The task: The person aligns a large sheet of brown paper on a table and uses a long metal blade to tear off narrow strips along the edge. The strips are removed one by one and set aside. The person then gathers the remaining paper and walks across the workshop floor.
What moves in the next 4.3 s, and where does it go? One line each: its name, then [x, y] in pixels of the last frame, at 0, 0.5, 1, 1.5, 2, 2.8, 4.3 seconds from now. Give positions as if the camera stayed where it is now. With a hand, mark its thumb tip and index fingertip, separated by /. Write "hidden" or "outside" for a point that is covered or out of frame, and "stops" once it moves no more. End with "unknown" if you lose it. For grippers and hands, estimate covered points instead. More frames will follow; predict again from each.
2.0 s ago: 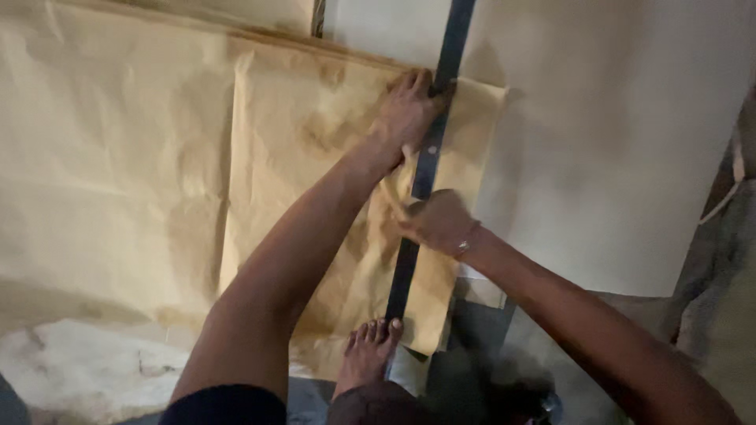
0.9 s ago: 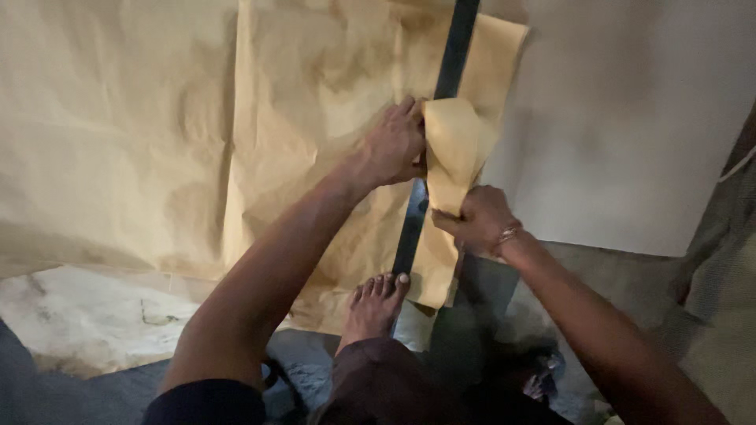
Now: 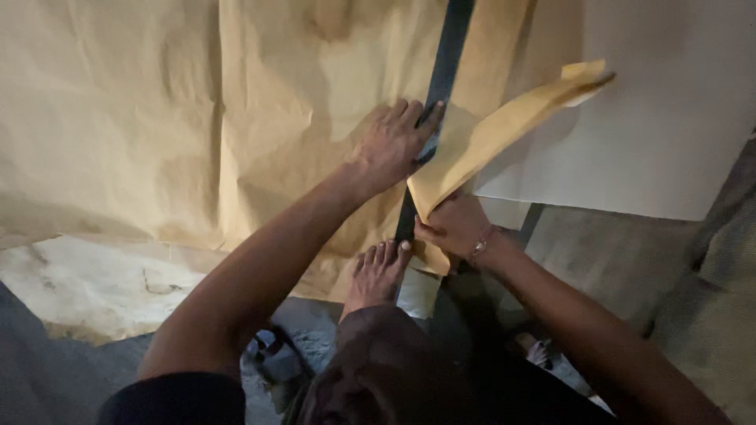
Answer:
long dark metal blade: [439, 94] [443, 97] [443, 92] [438, 99] [448, 77] [455, 34] [458, 27]
narrow brown paper strip bundle: [490, 139] [524, 148] [472, 184] [478, 230] [626, 237] [645, 186] [645, 186]
narrow brown paper strip bundle: hidden hidden hidden hidden hidden [467, 141] [483, 104]
left hand: [430, 160]/[442, 103] [420, 179]/[441, 108] [418, 175]/[441, 103] [423, 182]/[412, 199] [693, 121]/[682, 113] [461, 0]/outside outside
right hand: [418, 225]/[436, 218] [423, 253]/[441, 239] [396, 272]/[398, 255] [431, 281]/[428, 278] [541, 328]/[541, 337] outside [483, 8]/outside

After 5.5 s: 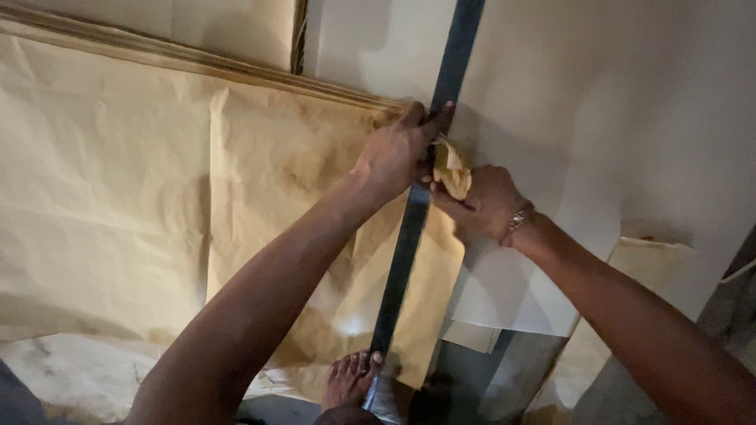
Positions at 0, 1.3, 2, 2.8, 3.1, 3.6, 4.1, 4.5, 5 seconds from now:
long dark metal blade: [425, 175] [420, 201] [420, 197] [417, 212] [419, 206] [412, 237] [411, 232] [411, 245] [408, 249]
narrow brown paper strip bundle: [437, 254] [452, 245] [447, 236] [456, 245] [422, 331] [449, 277] [440, 326] [475, 309] [452, 363]
left hand: [419, 171]/[449, 103] [407, 219]/[429, 174] [402, 242]/[426, 184] [395, 281]/[415, 228] [394, 272]/[415, 229] [391, 302]/[408, 262] [390, 296]/[412, 258] [392, 301]/[410, 258] [387, 311]/[408, 263]
right hand: [432, 199]/[455, 197] [415, 267]/[422, 237] [411, 272]/[415, 253] [403, 311]/[416, 293] [388, 350]/[401, 326] [405, 347]/[419, 314] [381, 354]/[386, 331] [391, 363]/[401, 342] [367, 409]/[373, 391]

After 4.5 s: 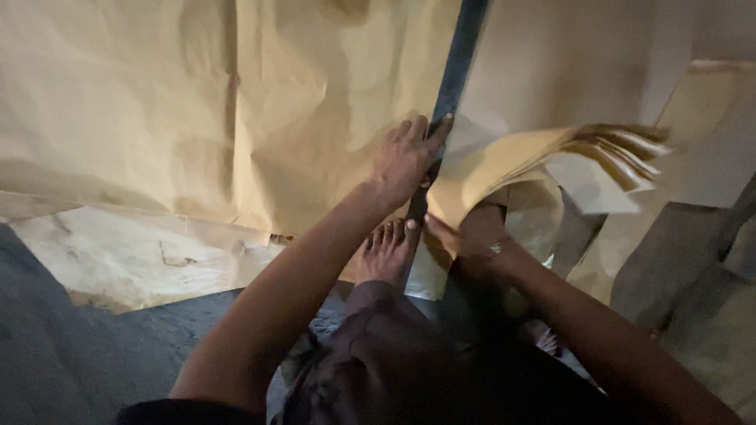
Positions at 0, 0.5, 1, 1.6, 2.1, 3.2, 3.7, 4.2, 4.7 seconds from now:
long dark metal blade: [454, 83] [454, 78] [475, 64] [475, 64] [475, 64] [414, 77] [412, 72] [412, 86] [445, 85]
stack of large brown paper sheets: [210, 77] [210, 77] [210, 77] [210, 77] [198, 70] [201, 55] [194, 45] [196, 53] [225, 54]
narrow brown paper strip bundle: [520, 159] [486, 240] [569, 271] [646, 196] stops
left hand: [425, 172]/[448, 114] [421, 178]/[447, 115] [577, 176]/[626, 191] [618, 80]/[627, 47] [316, 223]/[340, 196] [395, 203]/[420, 118] [392, 195]/[414, 124] [391, 191]/[418, 114] [412, 191]/[446, 112]
right hand: [427, 228]/[437, 211] [398, 291]/[403, 277] [505, 339]/[499, 318] [598, 307]/[611, 304] [580, 185]/[600, 171] [482, 174]/[503, 152] [440, 114]/[465, 123] [450, 103]/[457, 109] [483, 100]/[492, 103]

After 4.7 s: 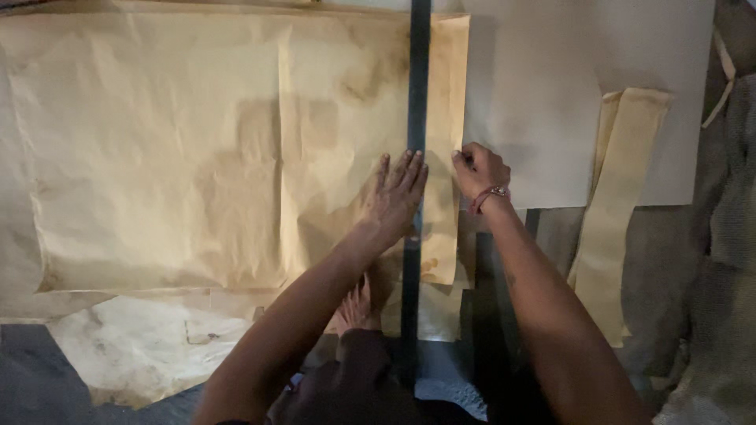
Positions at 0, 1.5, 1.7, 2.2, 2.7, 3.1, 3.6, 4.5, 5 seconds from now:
long dark metal blade: [417, 142] [410, 146] [411, 146] [417, 155] [420, 146] [410, 123] [403, 97] [404, 92] [404, 91]
left hand: [409, 237]/[424, 166] [402, 236]/[412, 161] [402, 238]/[412, 160] [400, 231]/[413, 157] [403, 231]/[414, 156] [413, 164]/[409, 117] [417, 102]/[412, 63] [449, 77]/[424, 61] [443, 90]/[426, 67]
right hand: [453, 154]/[461, 156] [403, 324]/[435, 340] [406, 321]/[433, 333] [403, 313]/[420, 322] [402, 319]/[415, 320] [413, 340]/[432, 332] [446, 120]/[479, 109] [414, 125]/[440, 81] [436, 77]/[471, 46]

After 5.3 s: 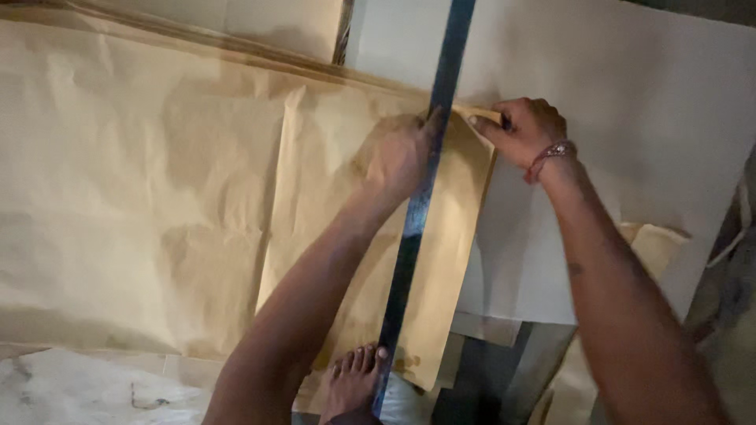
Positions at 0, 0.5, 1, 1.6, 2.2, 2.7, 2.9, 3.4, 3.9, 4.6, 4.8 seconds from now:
long dark metal blade: [421, 195] [425, 183] [423, 192] [419, 201] [417, 200] [421, 203] [417, 202] [419, 213] [420, 210] [422, 222] [422, 222]
narrow brown paper strip bundle: [451, 242] [457, 202] [449, 227] [444, 216] [451, 232] [453, 277] [440, 266] [442, 292] [435, 292] [491, 389] [549, 397]
left hand: [430, 156]/[445, 108] [425, 136]/[449, 93] [421, 140]/[451, 87] [415, 166]/[439, 130] [416, 206]/[436, 160] [418, 217]/[440, 173] [404, 248]/[418, 214] [405, 258]/[427, 211] [404, 247]/[423, 214] [414, 320]/[429, 342] [501, 283]/[516, 281]
right hand: [469, 127]/[488, 129] [428, 164]/[435, 162] [440, 189]/[466, 187] [433, 221]/[464, 224] [438, 264]/[465, 264] [429, 286]/[444, 279] [428, 297]/[444, 289] [424, 320]/[439, 320] [383, 359]/[385, 336] outside/[413, 406] outside

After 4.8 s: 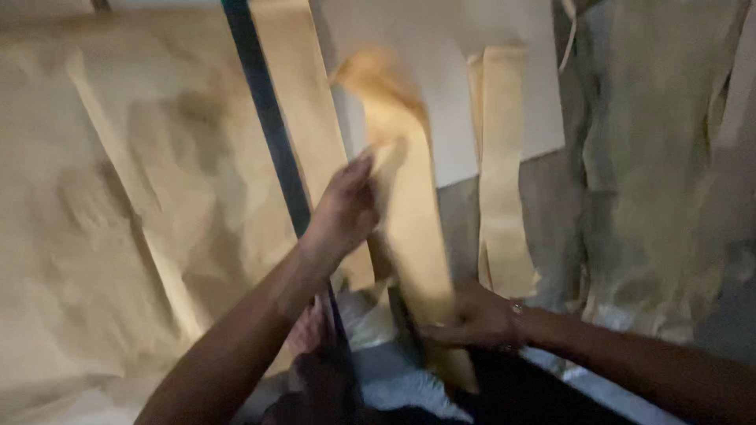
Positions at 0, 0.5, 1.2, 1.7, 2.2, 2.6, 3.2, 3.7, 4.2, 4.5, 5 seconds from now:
long dark metal blade: [279, 148] [279, 148] [276, 121] [274, 111] [265, 106] [266, 106] [275, 108] [276, 107] [273, 98] [277, 119] [281, 127]
narrow brown paper strip bundle: [408, 213] [515, 168] [443, 84] stops
narrow brown paper strip bundle: hidden hidden [328, 160] [318, 143] [307, 141] [301, 139] [329, 145] [310, 120] [307, 137] [325, 139] [319, 135]
left hand: [372, 159]/[393, 155] [484, 81]/[476, 70] [262, 75]/[265, 60] [260, 66]/[248, 4] [302, 72]/[267, 45] [294, 66]/[267, 42] [253, 41]/outside [260, 53]/outside [262, 62]/outside [269, 89]/[260, 36] [272, 101]/[271, 52]
right hand: [427, 337]/[426, 323] [534, 261]/[553, 253] [295, 42]/[322, 42] [304, 49]/[309, 20] [286, 148]/[310, 88] [297, 104]/[329, 32] [295, 45]/[319, 43] [283, 33]/[285, 25] [284, 127]/[295, 125] [316, 97]/[335, 84] [306, 176]/[317, 160]

